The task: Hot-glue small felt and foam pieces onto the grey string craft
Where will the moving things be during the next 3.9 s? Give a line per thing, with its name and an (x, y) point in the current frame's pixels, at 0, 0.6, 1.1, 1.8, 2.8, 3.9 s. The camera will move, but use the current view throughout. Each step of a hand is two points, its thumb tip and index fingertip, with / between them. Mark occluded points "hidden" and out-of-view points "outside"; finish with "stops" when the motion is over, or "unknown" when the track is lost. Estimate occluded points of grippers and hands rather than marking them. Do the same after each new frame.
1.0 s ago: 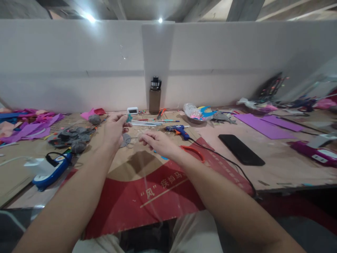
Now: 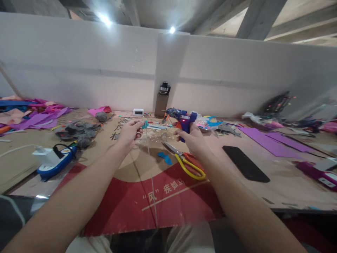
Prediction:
grey string craft with teal felt piece: (145, 125) (147, 126) (147, 127) (147, 127) (147, 127) (153, 126)
blue hot glue gun: (177, 132) (170, 128) (169, 129) (170, 129) (170, 129) (181, 135)
left hand: (146, 122)/(143, 123) (148, 123)/(144, 125) (148, 124)/(145, 125) (148, 123)/(145, 125) (148, 123)/(145, 125) (152, 125)/(151, 126)

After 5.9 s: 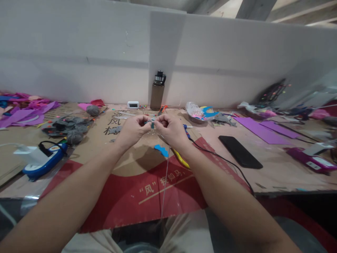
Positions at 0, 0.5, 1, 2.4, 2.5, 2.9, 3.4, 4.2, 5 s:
grey string craft with teal felt piece: (153, 124) (153, 127) (152, 128) (137, 112) (138, 113) (141, 116) stops
blue hot glue gun: (186, 130) (186, 130) (186, 130) (175, 127) (175, 127) (176, 110) (167, 116) (163, 120) (163, 120)
left hand: (152, 125)/(154, 124) (154, 126)/(155, 126) (151, 127)/(153, 129) (135, 108)/(134, 108) (137, 109)/(136, 110) (141, 112)/(139, 114) stops

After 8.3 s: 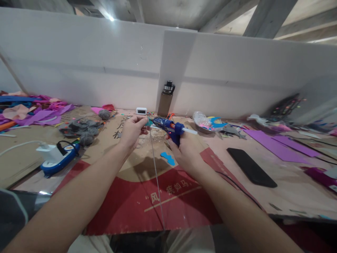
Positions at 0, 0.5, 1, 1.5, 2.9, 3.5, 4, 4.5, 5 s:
grey string craft with teal felt piece: (150, 123) (150, 123) (155, 126) (160, 128) (160, 130) (162, 130) (162, 131) (162, 131) (160, 133)
blue hot glue gun: (173, 129) (179, 125) (186, 132) (193, 139) stops
left hand: (150, 119)/(148, 120) (151, 119)/(148, 120) (153, 124)/(155, 124) (160, 126)/(160, 124) (162, 126)/(160, 127) (162, 127)/(161, 128) stops
right hand: (169, 138)/(168, 132) (176, 136)/(175, 130) (175, 128)/(177, 129) (163, 128)/(164, 128) (164, 129)/(164, 134) (164, 129)/(165, 135) (165, 129)/(167, 134) (165, 128)/(166, 132) (162, 130)/(162, 131)

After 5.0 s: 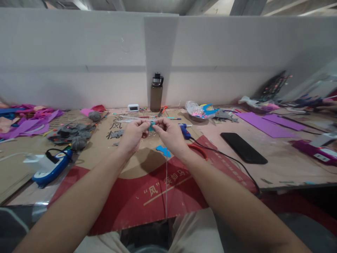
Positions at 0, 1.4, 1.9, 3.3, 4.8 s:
grey string craft with teal felt piece: (151, 128) (148, 121) (150, 121) (142, 115) (139, 116)
blue hot glue gun: (184, 130) (184, 130) (184, 130) hidden (158, 116)
left hand: (152, 123)/(151, 125) (147, 119)/(147, 120) (148, 119)/(148, 119) (140, 116)/(139, 115) (139, 115)/(138, 116)

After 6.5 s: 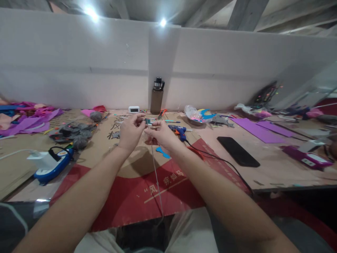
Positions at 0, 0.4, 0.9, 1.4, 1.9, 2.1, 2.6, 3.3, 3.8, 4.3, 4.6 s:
grey string craft with teal felt piece: (147, 122) (152, 123) (154, 125) (154, 126) (154, 125) (155, 125) (153, 125) (151, 125) (154, 128) (155, 130) (154, 131)
left hand: (147, 123)/(147, 117) (152, 123)/(152, 122) (155, 124)/(155, 123) (156, 124)/(155, 125) (155, 124)/(155, 125) (155, 124)/(155, 125) (154, 124)/(154, 124) (153, 124)/(152, 124) (155, 125)/(154, 127) (157, 127)/(156, 129) (156, 127)/(155, 130)
right hand: (145, 128)/(153, 125) (155, 124)/(154, 128) (157, 124)/(157, 130) (157, 125)/(157, 131) (156, 126)/(156, 131) (156, 126)/(156, 131) (154, 129)/(154, 133) (155, 128)/(153, 131) (158, 126)/(156, 125) (158, 127)/(157, 129) (157, 127)/(158, 130)

